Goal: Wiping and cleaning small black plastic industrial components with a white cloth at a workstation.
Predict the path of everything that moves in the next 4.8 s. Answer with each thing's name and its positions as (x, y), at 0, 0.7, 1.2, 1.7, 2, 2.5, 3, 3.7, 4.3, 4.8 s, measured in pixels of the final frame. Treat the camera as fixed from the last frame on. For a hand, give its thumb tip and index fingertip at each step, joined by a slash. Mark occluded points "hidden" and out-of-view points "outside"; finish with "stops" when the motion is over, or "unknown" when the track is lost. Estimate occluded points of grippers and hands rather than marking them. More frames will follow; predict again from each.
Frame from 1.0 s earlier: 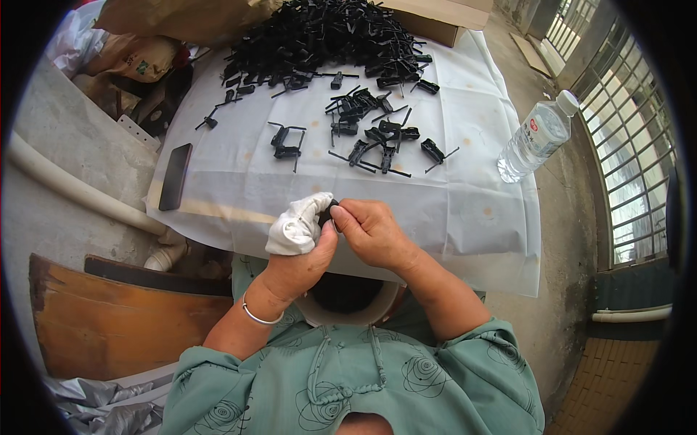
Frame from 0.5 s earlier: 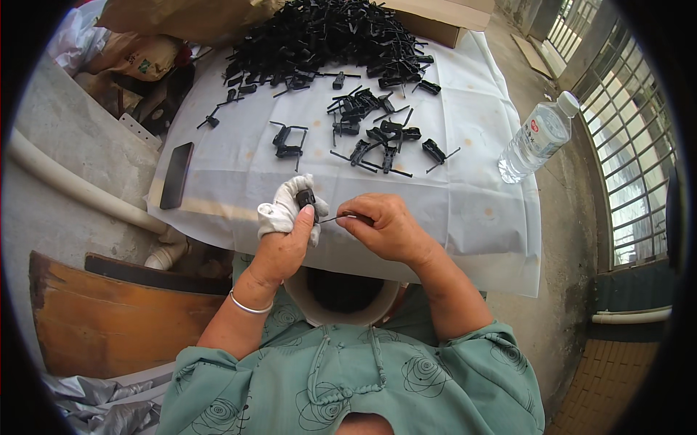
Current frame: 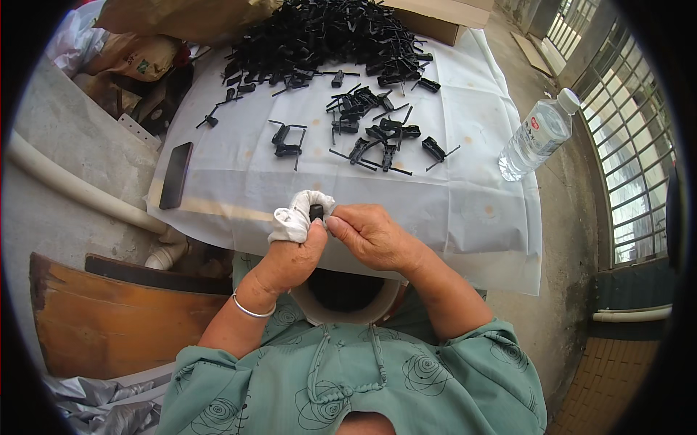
black plastic component: (358, 150) (358, 150) (343, 198) (330, 206) (309, 193) (323, 205) hidden hidden hidden hidden
black plastic component: (388, 157) (388, 157) (388, 157) (388, 157) (388, 157) (388, 157) (388, 157) (336, 207) (324, 205) (328, 210)
small thin-bladed knife: (330, 222) (350, 208) (363, 199) (351, 207) (344, 212) (335, 215) hidden hidden (338, 212) (350, 206)
left hand: (319, 223)/(327, 205) (324, 201)/(320, 181) (336, 211)/(342, 194) (334, 213)/(331, 191) (318, 201)/(319, 182) (326, 216)/(332, 199) (333, 235)/(334, 211) (339, 218)/(341, 199) (330, 212)/(327, 185) (334, 222)/(342, 199)
right hand: (330, 221)/(338, 226) (370, 177)/(375, 176) (343, 197)/(353, 205) (337, 204)/(336, 218) (342, 218)/(342, 213) (338, 213)/(345, 220) (397, 172)/(405, 173) (344, 198)/(351, 207) (343, 205)/(344, 216) (342, 214)/(348, 211)

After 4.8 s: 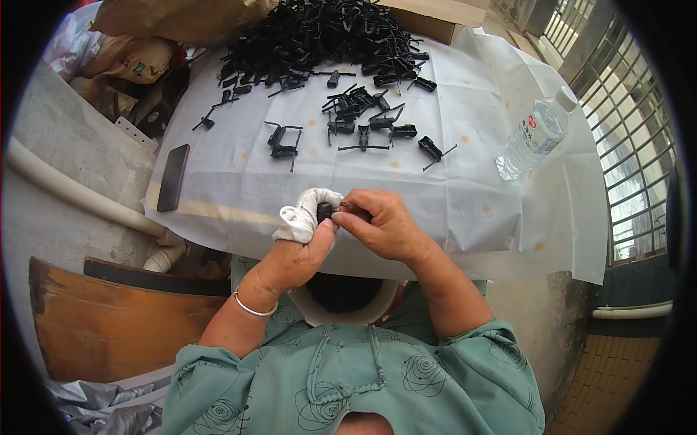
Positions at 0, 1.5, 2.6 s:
small thin-bladed knife: (346, 208) (428, 168) (430, 181)
bunch of black plastic components: (338, 42) (364, 37) (355, 133)
left hand: (330, 224)/(339, 201) (366, 82)/(364, 69) (375, 113)/(378, 96)
right hand: (338, 216)/(344, 213) (434, 173)/(437, 167) (426, 187)/(436, 187)

